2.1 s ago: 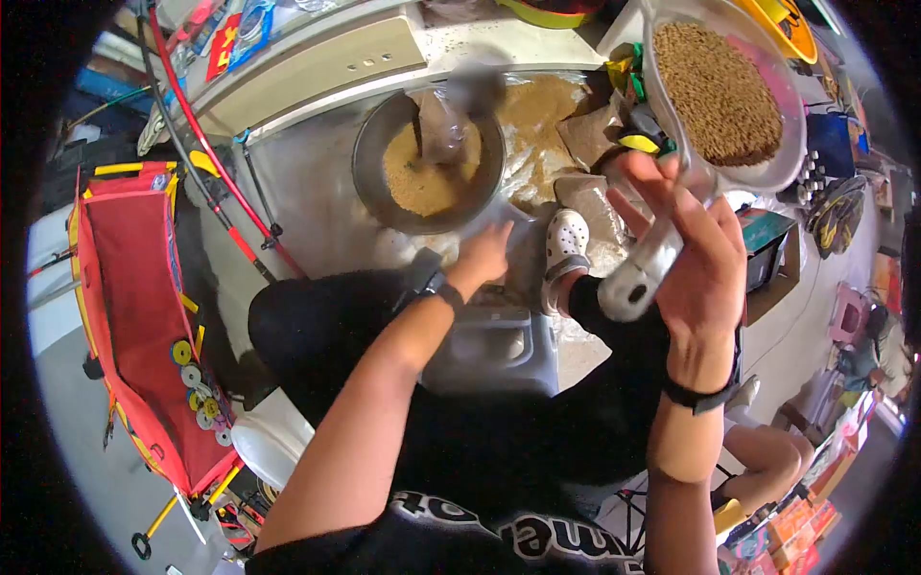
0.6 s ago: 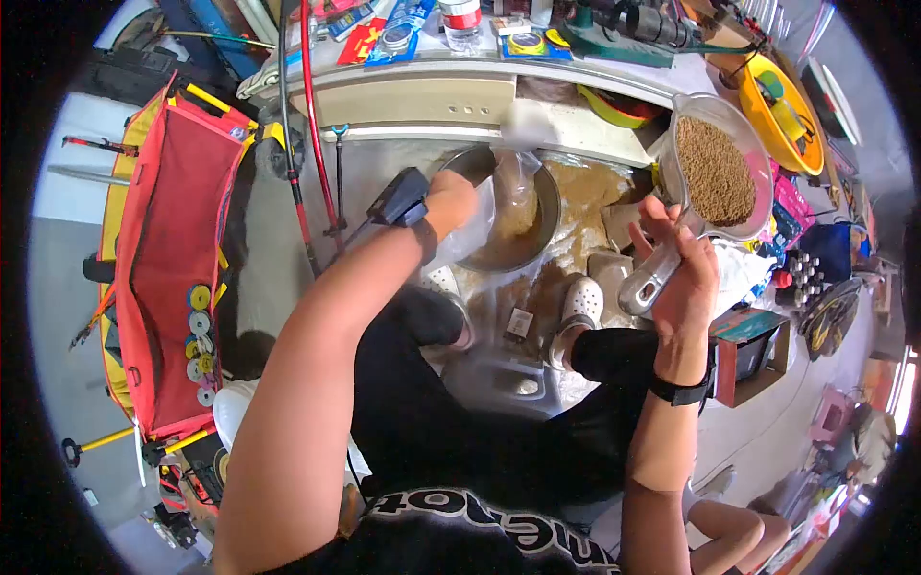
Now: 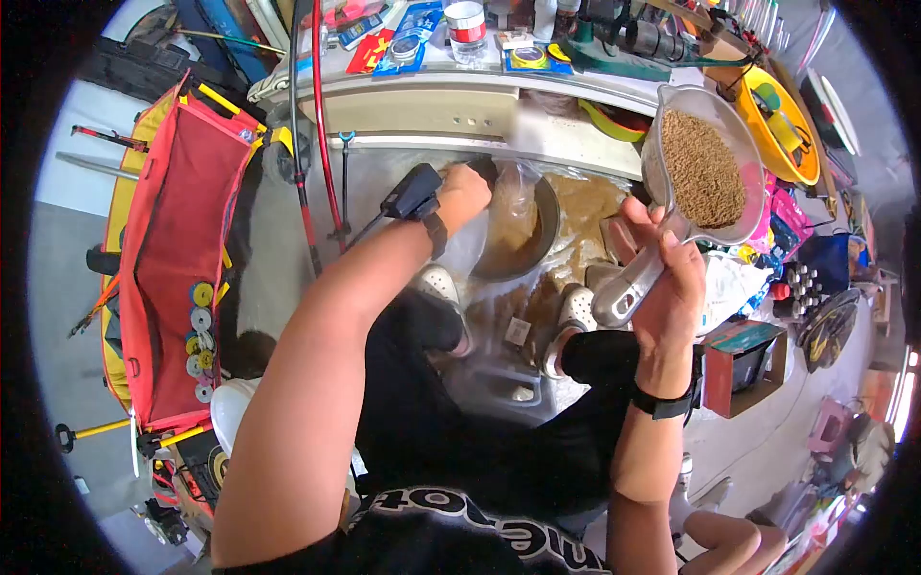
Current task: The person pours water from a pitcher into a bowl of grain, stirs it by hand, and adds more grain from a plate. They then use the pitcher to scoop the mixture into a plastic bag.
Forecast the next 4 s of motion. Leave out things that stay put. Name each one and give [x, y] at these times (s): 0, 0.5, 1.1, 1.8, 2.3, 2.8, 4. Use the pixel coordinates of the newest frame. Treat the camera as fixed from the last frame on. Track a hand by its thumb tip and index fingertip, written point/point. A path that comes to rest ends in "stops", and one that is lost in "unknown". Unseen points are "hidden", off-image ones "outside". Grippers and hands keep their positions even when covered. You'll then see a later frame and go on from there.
clear plastic pitcher with handle: [701, 172] [697, 164] [695, 162] [702, 156] [702, 158] [666, 164] [693, 199]
clear zip plastic bag: [463, 241] [439, 238] [465, 224] [469, 202] [469, 219] [507, 195] [569, 234]
left hand: [459, 209]/[462, 203] [464, 195]/[463, 195] [446, 196]/[446, 197] [446, 203]/[447, 212] [448, 218]/[446, 224] [486, 200]/[484, 207] [512, 250]/[535, 238]
right hand: [670, 234]/[655, 211] [664, 229]/[649, 204] [663, 229]/[645, 204] [670, 225]/[651, 198] [666, 228]/[648, 198] [637, 224]/[622, 207] [638, 210]/[650, 203]

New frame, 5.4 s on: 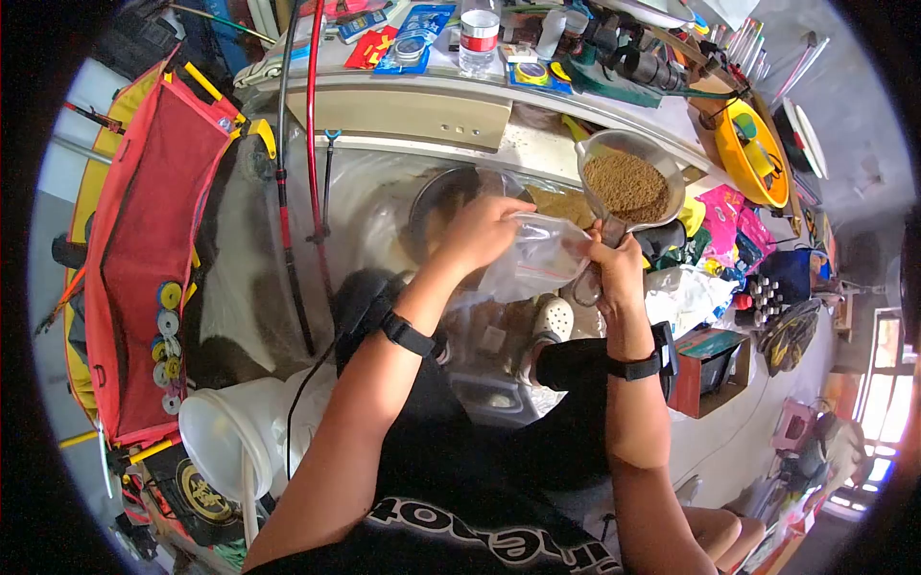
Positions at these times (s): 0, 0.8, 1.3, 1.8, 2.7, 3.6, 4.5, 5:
clear plastic pitcher with handle: [629, 184] [615, 177] [584, 174] [573, 187] [559, 190] [553, 192] stops
clear zip plastic bag: [535, 256] [515, 246] [492, 233] [488, 230] [486, 243] stops
left hand: [515, 223]/[528, 207] [495, 216]/[510, 207] [475, 201]/[475, 193] [475, 199]/[474, 196] [479, 202]/[482, 195] [480, 204]/[481, 200] stops
right hand: [577, 243]/[593, 231] [582, 233]/[589, 223] [586, 262]/[579, 249] [574, 269]/[570, 267] [560, 277]/[569, 283] [556, 279]/[564, 283] [553, 278]/[561, 274] [546, 282]/[565, 282]

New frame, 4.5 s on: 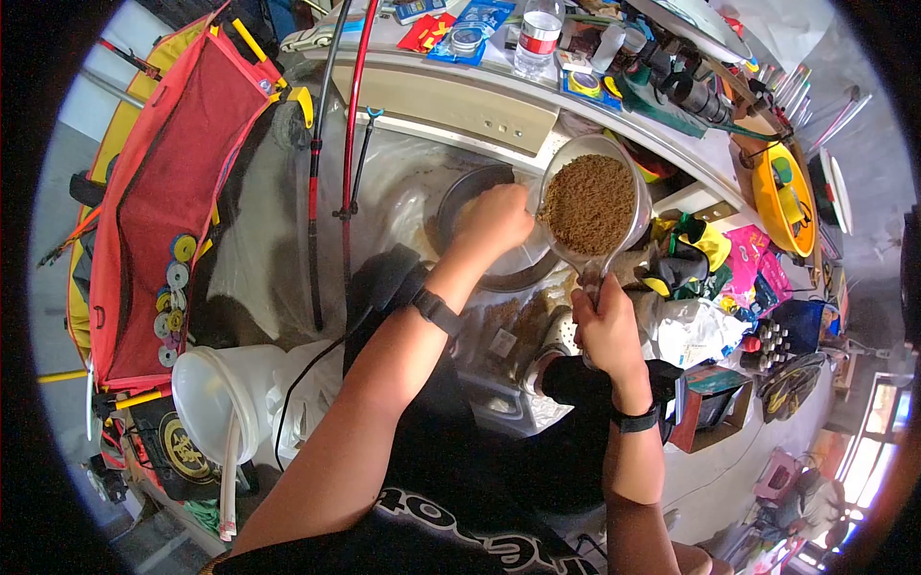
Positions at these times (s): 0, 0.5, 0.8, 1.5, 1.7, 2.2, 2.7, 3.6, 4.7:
clear zip plastic bag: [521, 250] [519, 250] [520, 250] [521, 249] [521, 249] [522, 250] [522, 249] [522, 249] [540, 230]
right hand: [581, 293]/[589, 289] [574, 295]/[592, 298] [574, 294]/[591, 294] [577, 292]/[591, 295] [578, 292]/[592, 294] [577, 292]/[593, 290] [574, 293]/[593, 294] [570, 294]/[587, 287] [564, 300]/[582, 279]

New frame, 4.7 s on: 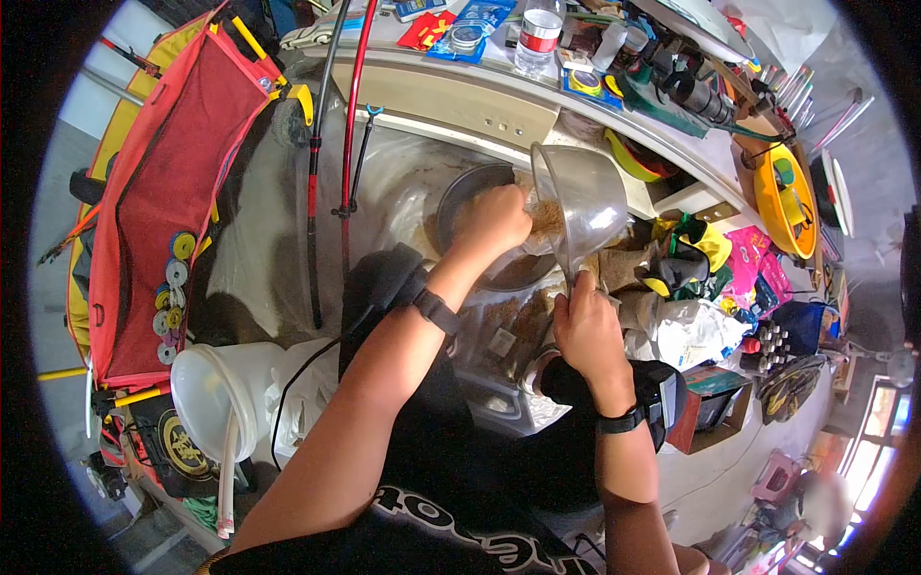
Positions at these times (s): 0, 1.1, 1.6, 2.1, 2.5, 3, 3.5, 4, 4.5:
clear plastic pitcher with handle: [578, 206] [612, 261] [576, 256] [626, 251] [671, 212] [620, 194] [659, 184] [694, 219] [688, 200]
clear zip plastic bag: [538, 230] [528, 223] [528, 229] [529, 237] [529, 244] [550, 258] [560, 252] [598, 242] [597, 243]
left hand: [514, 211]/[519, 202] [480, 207]/[487, 194] [472, 203]/[479, 199] [480, 214]/[481, 207] [507, 213]/[517, 207] [533, 229]/[549, 223] [542, 223]/[555, 214] [571, 244]/[585, 201] [573, 287]/[581, 213]
right hand: [562, 301]/[580, 280] [615, 426]/[592, 361] [589, 432]/[576, 347] [591, 360]/[606, 281] [640, 263]/[634, 252] [579, 270]/[595, 254] [592, 251]/[605, 247] [635, 244]/[640, 239] [648, 248]/[652, 239]

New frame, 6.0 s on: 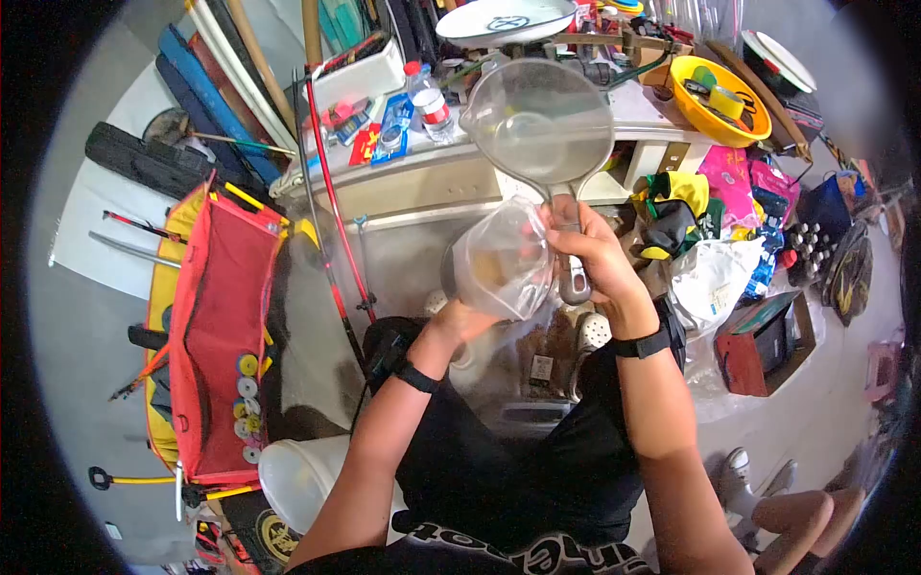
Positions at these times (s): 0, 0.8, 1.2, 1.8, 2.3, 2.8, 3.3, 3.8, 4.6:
clear plastic pitcher with handle: [541, 126] [506, 192] [523, 180] [539, 153] [558, 153] [535, 155] [539, 173] [538, 195] [509, 227]
clear zip plastic bag: [502, 262] [487, 229] [487, 223] [519, 235] [528, 235] [524, 226] [517, 235] [510, 249] [492, 267]
left hand: [491, 281]/[517, 254] [464, 269]/[471, 246] [463, 263]/[470, 248] [487, 283]/[496, 261] [522, 294]/[486, 226] [508, 281]/[491, 237] [493, 281]/[491, 247] [487, 286]/[494, 262] [479, 276]/[488, 262]
right hand: [552, 231]/[542, 211] [519, 260]/[520, 266] [512, 257]/[520, 249] [518, 247]/[526, 218] [546, 221]/[542, 217] [534, 228]/[536, 223] [540, 247]/[550, 236] [554, 260]/[561, 263] [541, 287]/[541, 285]

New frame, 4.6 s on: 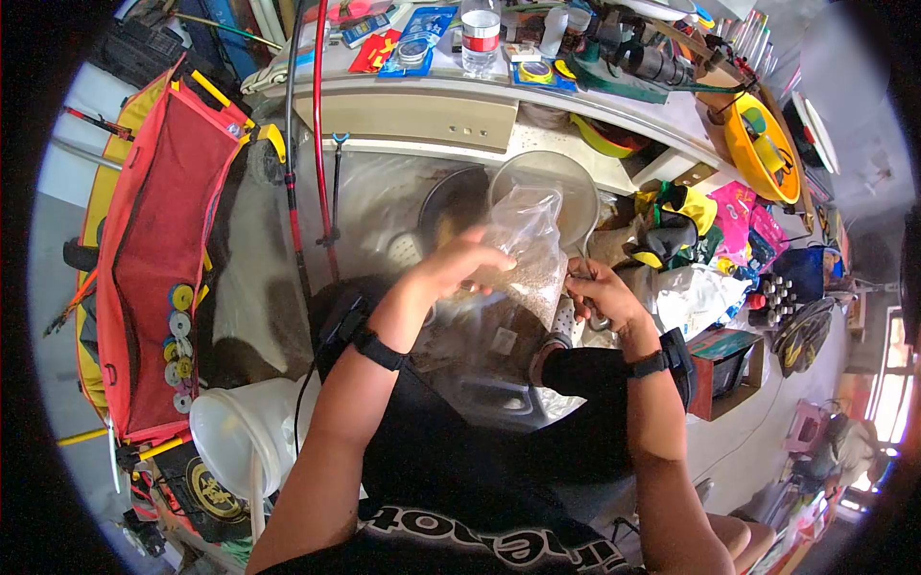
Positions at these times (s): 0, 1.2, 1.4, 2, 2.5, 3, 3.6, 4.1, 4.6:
clear plastic pitcher with handle: [545, 203] [538, 202] [540, 198] [541, 190] [540, 193] [533, 199] [526, 199] [543, 197] [509, 226]
clear zip plastic bag: [525, 250] [518, 252] [517, 243] [515, 228] [512, 232] [509, 235] [504, 224] [497, 212] [479, 202]
left hand: [511, 259]/[516, 240] [512, 250]/[518, 249] [507, 247]/[504, 250] [491, 241]/[490, 212] [483, 246]/[499, 222] [479, 248]/[503, 220] [471, 245]/[495, 211] [461, 239]/[480, 200] [443, 232]/[460, 194]
right hand: [567, 283]/[562, 278] [552, 283]/[551, 277] [552, 279]/[548, 273] [548, 276]/[546, 268] [545, 275]/[544, 269] [537, 276]/[537, 273] [534, 276]/[532, 272] [538, 272]/[537, 268] [493, 275]/[498, 274]

